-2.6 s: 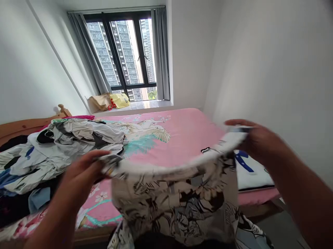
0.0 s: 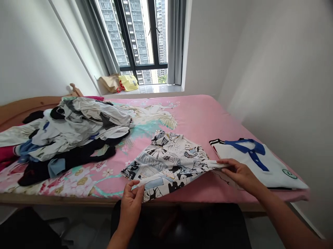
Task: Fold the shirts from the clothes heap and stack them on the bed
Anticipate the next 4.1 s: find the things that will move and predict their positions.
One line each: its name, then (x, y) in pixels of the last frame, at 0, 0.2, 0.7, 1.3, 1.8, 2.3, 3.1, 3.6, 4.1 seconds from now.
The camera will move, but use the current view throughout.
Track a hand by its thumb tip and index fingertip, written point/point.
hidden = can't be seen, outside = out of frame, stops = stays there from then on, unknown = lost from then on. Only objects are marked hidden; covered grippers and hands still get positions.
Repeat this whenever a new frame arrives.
white Ultraman comic-print T-shirt: (169, 166) (169, 166) (169, 167) (172, 170) (174, 168) (172, 167) (173, 163) (170, 162) (176, 139)
left hand: (142, 184)/(138, 182) (147, 189)/(147, 185) (157, 198)/(160, 193) (157, 208)/(162, 196) (162, 206)/(165, 197) (164, 208)/(169, 204) (168, 201)/(168, 199) (158, 191)/(157, 186) (65, 103)/(78, 106)
right hand: (221, 168)/(217, 162) (223, 168)/(218, 163) (225, 172)/(220, 167) (225, 174)/(221, 170) (226, 176)/(220, 170) (226, 166)/(220, 163) (221, 169)/(219, 159) (216, 165)/(210, 162) (324, 56)/(293, 66)

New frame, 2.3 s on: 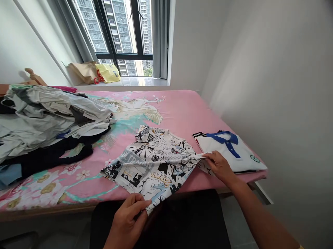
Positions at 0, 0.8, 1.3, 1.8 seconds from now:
white Ultraman comic-print T-shirt: (155, 165) (156, 160) (153, 160) (146, 135)
left hand: (146, 209)/(152, 203) (150, 200)/(151, 198) (139, 192)/(139, 186) outside/(3, 92)
right hand: (207, 159)/(202, 156) (203, 161)/(201, 153) (198, 158)/(193, 156) (299, 35)/(266, 54)

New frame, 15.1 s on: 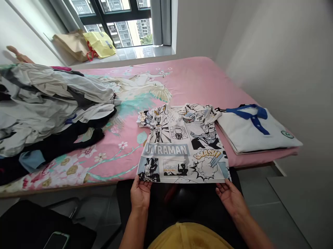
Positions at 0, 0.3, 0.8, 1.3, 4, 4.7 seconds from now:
white Ultraman comic-print T-shirt: (182, 144) (183, 145) (178, 143) (182, 142) (182, 149) (166, 144)
left hand: (139, 175)/(141, 173) (139, 176)/(141, 173) (151, 178)/(152, 175) (218, 194)/(217, 191) (74, 91)/(88, 86) (119, 163)/(116, 164)
right hand: (225, 179)/(224, 178) (227, 181)/(224, 177) (232, 177)/(228, 176) (239, 178)/(231, 176) (292, 31)/(265, 37) (200, 176)/(198, 173)

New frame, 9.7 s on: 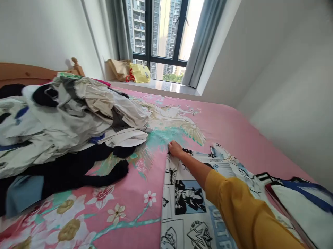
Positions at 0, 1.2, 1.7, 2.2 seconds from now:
white Ultraman comic-print T-shirt: (211, 204) (233, 205) (233, 205) outside
right hand: (167, 144)/(169, 146) (221, 169)/(216, 161) (243, 209)/(242, 191) outside

